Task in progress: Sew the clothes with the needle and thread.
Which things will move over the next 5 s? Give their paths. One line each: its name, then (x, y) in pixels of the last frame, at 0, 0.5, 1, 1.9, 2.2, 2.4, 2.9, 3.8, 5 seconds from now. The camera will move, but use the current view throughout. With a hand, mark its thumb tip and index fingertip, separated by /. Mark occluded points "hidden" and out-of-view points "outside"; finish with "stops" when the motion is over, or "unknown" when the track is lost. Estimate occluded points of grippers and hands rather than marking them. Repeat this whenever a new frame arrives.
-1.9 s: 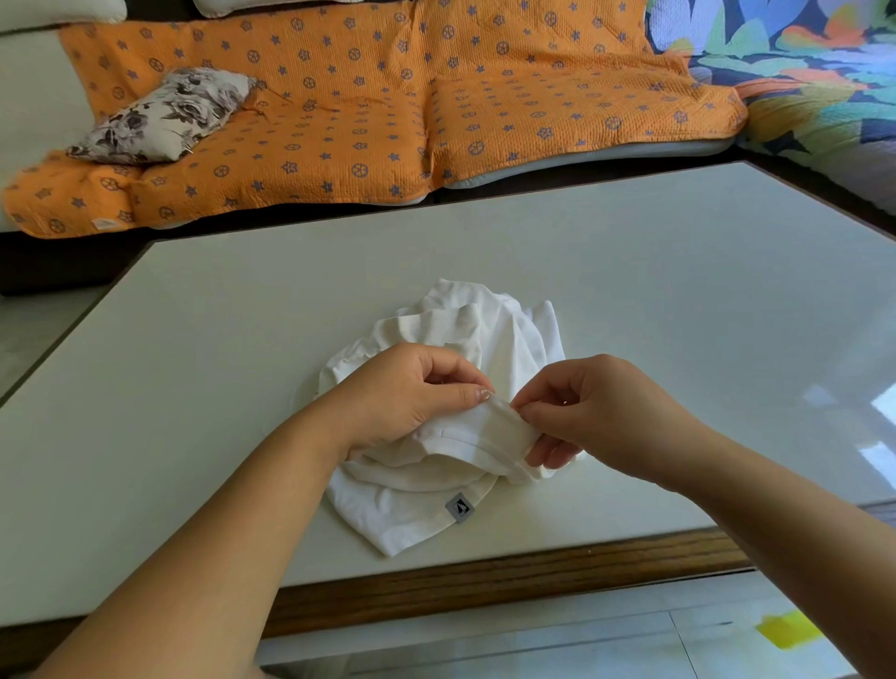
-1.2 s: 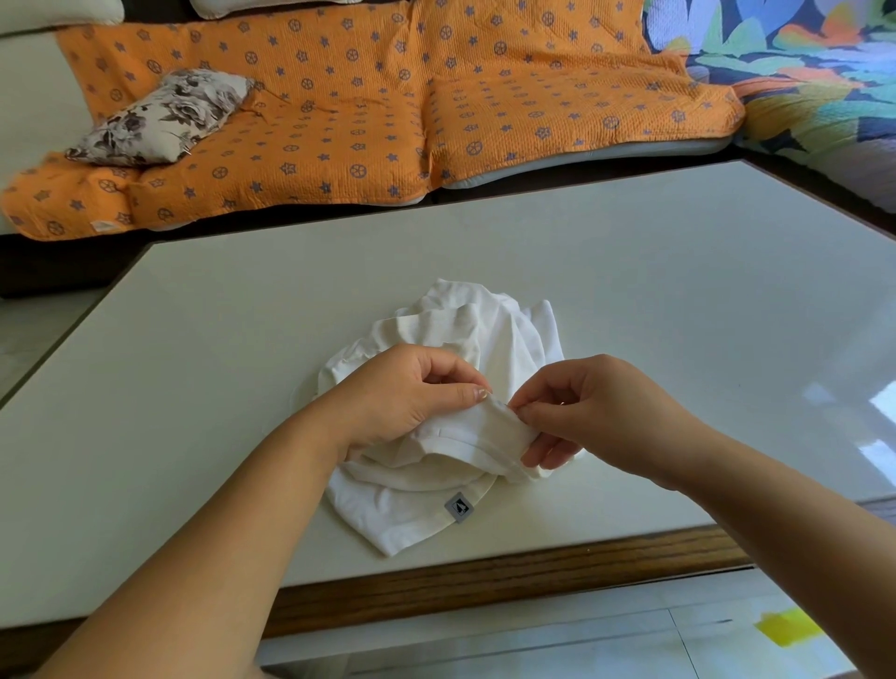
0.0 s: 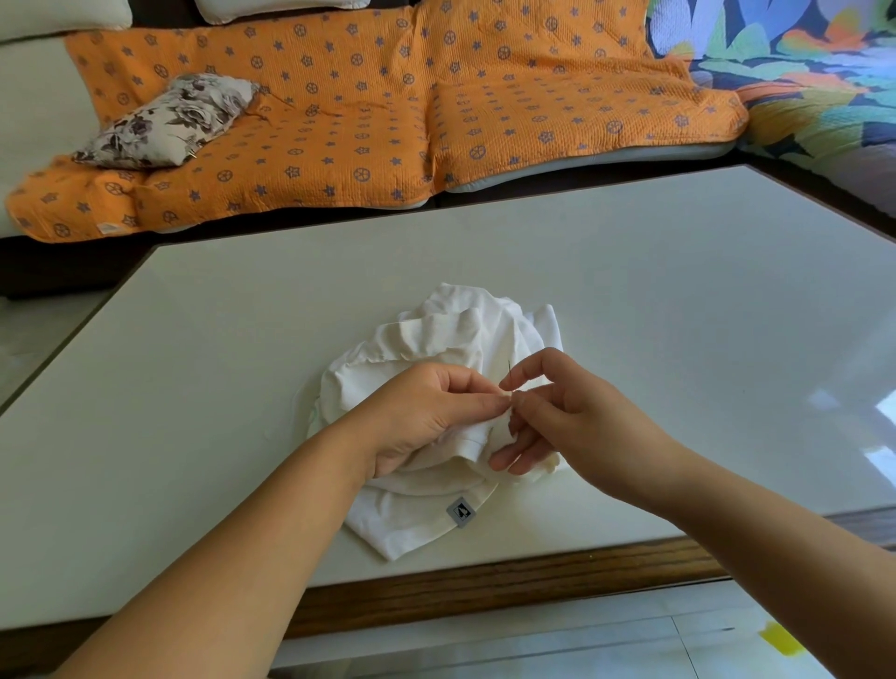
sewing needle with thread: (508, 381) (609, 285) (718, 262) (530, 362) (535, 362) (535, 360) (535, 359) (498, 401) (507, 393)
left hand: (507, 399)/(509, 407) (498, 400)/(500, 396) (491, 403)/(492, 403) (486, 412)/(491, 393) (488, 405)/(485, 400) (486, 404)/(486, 406) (506, 404)/(506, 398) (494, 389)/(495, 393) (505, 393)/(503, 389)
right hand: (517, 393)/(508, 397) (595, 304)/(589, 301) (702, 281)/(688, 272) (531, 378)/(527, 390) (540, 382)/(536, 392) (544, 381)/(537, 390) (540, 376)/(537, 388) (526, 414)/(502, 419) (517, 397)/(514, 415)

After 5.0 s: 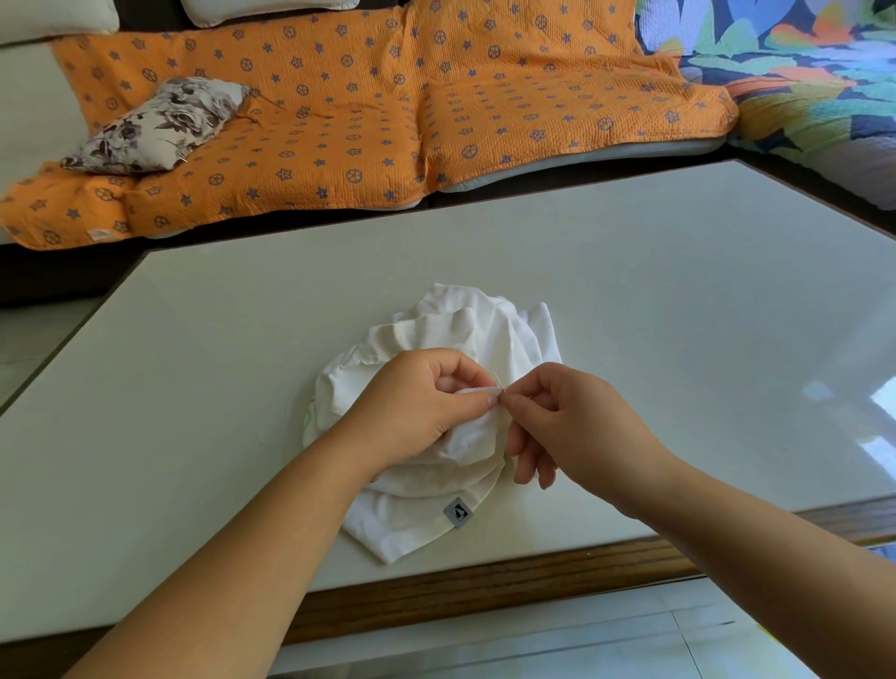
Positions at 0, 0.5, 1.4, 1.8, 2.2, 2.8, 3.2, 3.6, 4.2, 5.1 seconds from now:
sewing needle with thread: (501, 392) (506, 377) (643, 271) (639, 306) (519, 369) (495, 402) (493, 403) (494, 404) (496, 405) (522, 354)
left hand: (499, 393)/(497, 389) (499, 404)/(514, 397) (498, 404)/(512, 403) (497, 408)/(511, 407) (493, 407)/(504, 404) (476, 395)/(483, 394) (477, 396)/(485, 395) (477, 396)/(485, 395) (488, 403)/(495, 400) (497, 402)/(503, 399)
right hand: (511, 396)/(508, 414) (509, 383)/(505, 394) (642, 279)/(632, 286) (637, 312)/(622, 318) (528, 368)/(525, 380) (524, 409)/(503, 415) (521, 412)/(502, 417) (522, 412)/(503, 418) (512, 412)/(498, 420) (525, 354)/(524, 367)

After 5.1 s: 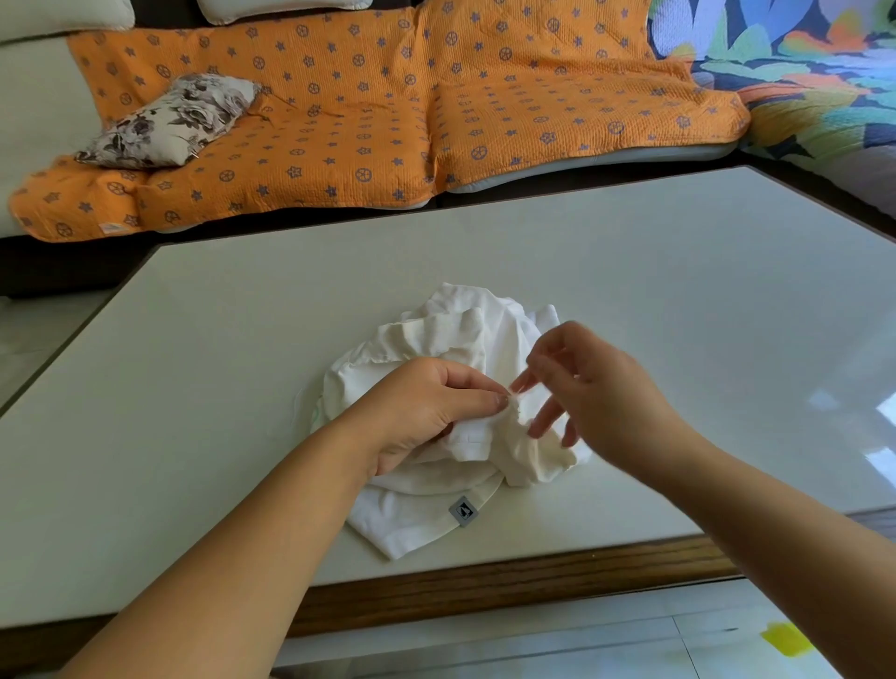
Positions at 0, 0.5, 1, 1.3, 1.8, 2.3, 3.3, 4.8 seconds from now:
sewing needle with thread: (532, 354) (638, 291) (675, 283) (569, 312) (549, 353) (513, 388) (501, 401) (505, 393)
left hand: (506, 401)/(512, 399) (494, 401)/(500, 399) (488, 414)/(495, 411) (499, 398)/(501, 395) (495, 394)/(495, 394) (495, 385)/(497, 391) (496, 393)/(504, 393) (503, 391)/(501, 390)
right hand: (535, 354)/(534, 368) (627, 300)/(620, 298) (670, 289)/(660, 291) (565, 328)/(557, 336) (552, 362)/(550, 379) (523, 391)/(521, 404) (522, 410)/(508, 417) (516, 397)/(514, 414)

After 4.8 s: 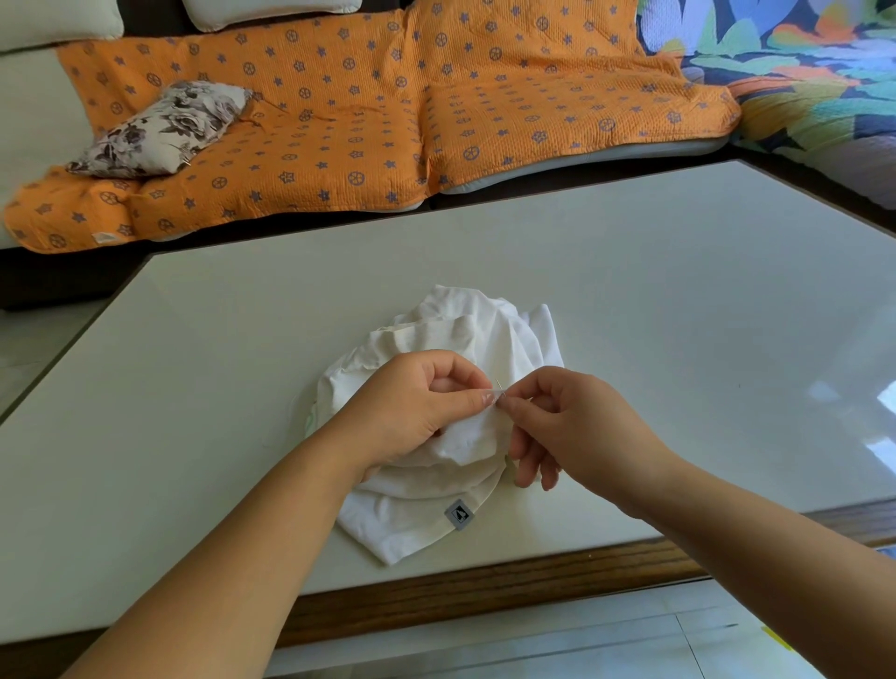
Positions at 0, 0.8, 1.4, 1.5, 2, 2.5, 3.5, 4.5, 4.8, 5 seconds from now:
sewing needle with thread: (497, 395) (522, 379) (657, 269) (666, 265) (651, 277) (628, 286) (721, 276) (550, 351) (573, 337) (547, 350)
left hand: (494, 392)/(493, 392) (499, 407)/(512, 400) (502, 408)/(510, 403) (502, 409)/(510, 403) (491, 413)/(500, 406) (495, 417)/(499, 412) (469, 425)/(482, 426) (473, 395)/(482, 391) (469, 372)/(476, 370) (473, 371)/(480, 368)
right hand: (508, 399)/(506, 416) (525, 365)/(524, 380) (646, 277)/(632, 277) (656, 273)/(640, 275) (656, 275)/(648, 284) (641, 277)/(634, 281) (697, 295)/(692, 286) (549, 362)/(548, 371) (574, 361)/(562, 368) (559, 366)/(553, 375)

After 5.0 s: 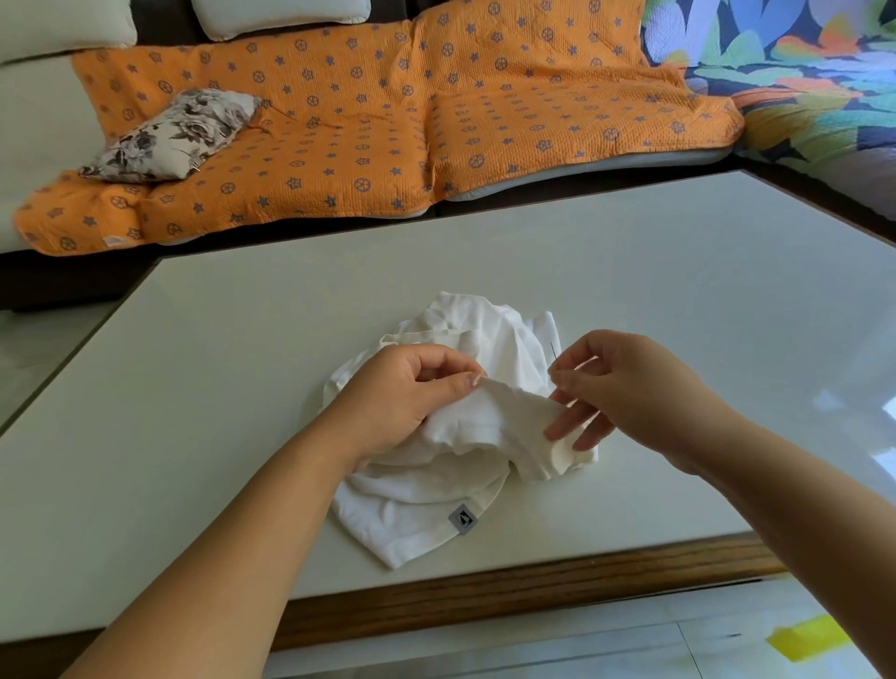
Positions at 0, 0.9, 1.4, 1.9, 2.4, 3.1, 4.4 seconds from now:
sewing needle with thread: (552, 358) (508, 402) (506, 405) (506, 405) (505, 397) (513, 384) (653, 267)
left hand: (479, 378)/(486, 375) (483, 391)/(494, 390) (486, 394)/(497, 391) (484, 395)/(495, 393) (497, 401)/(504, 399) (502, 400)/(509, 404) (478, 408)/(480, 408)
right hand: (564, 374)/(558, 383) (537, 409)/(512, 416) (534, 413)/(512, 418) (532, 415)/(512, 420) (515, 412)/(507, 419) (525, 371)/(524, 383) (645, 280)/(640, 277)

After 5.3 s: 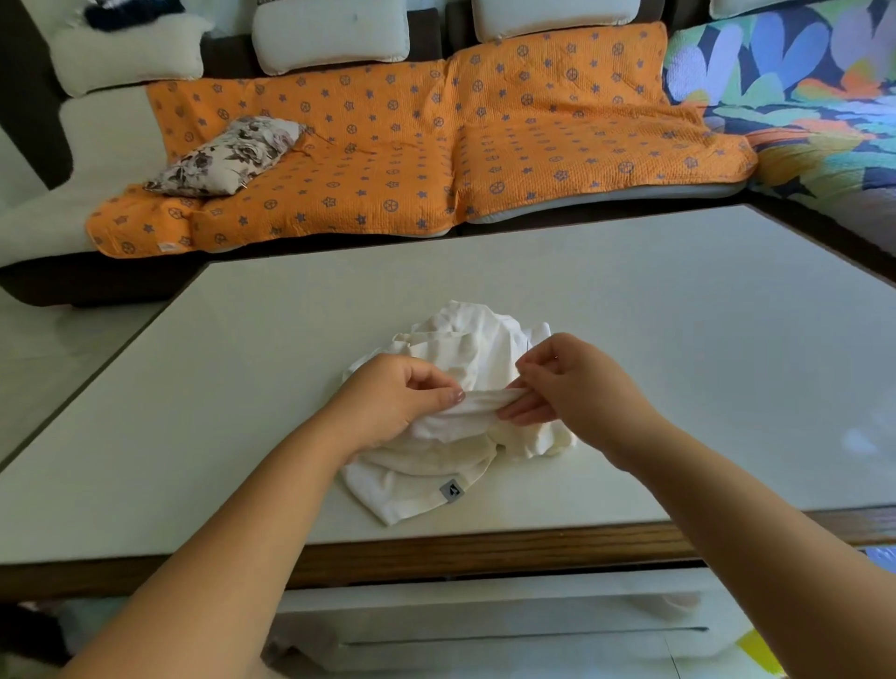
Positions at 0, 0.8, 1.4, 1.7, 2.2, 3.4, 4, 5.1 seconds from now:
white shirt: (452, 409) (439, 406) (444, 404) (444, 405) (444, 402) (437, 403) stops
sewing needle with thread: (521, 356) (514, 357) (539, 347) (540, 348) (527, 346) (492, 387) (483, 382) (483, 379)
left hand: (462, 392)/(464, 390) (471, 385)/(467, 390) (483, 389)/(484, 387) (481, 390)/(483, 393) (488, 388)/(488, 388) (476, 382)/(480, 378) stops
right hand: (522, 368)/(517, 376) (518, 365)/(511, 370) (546, 365)/(533, 364) (541, 363)/(534, 365) (532, 356)/(525, 360) (514, 394)/(497, 399) (500, 387)/(486, 395) (496, 386)/(494, 400)

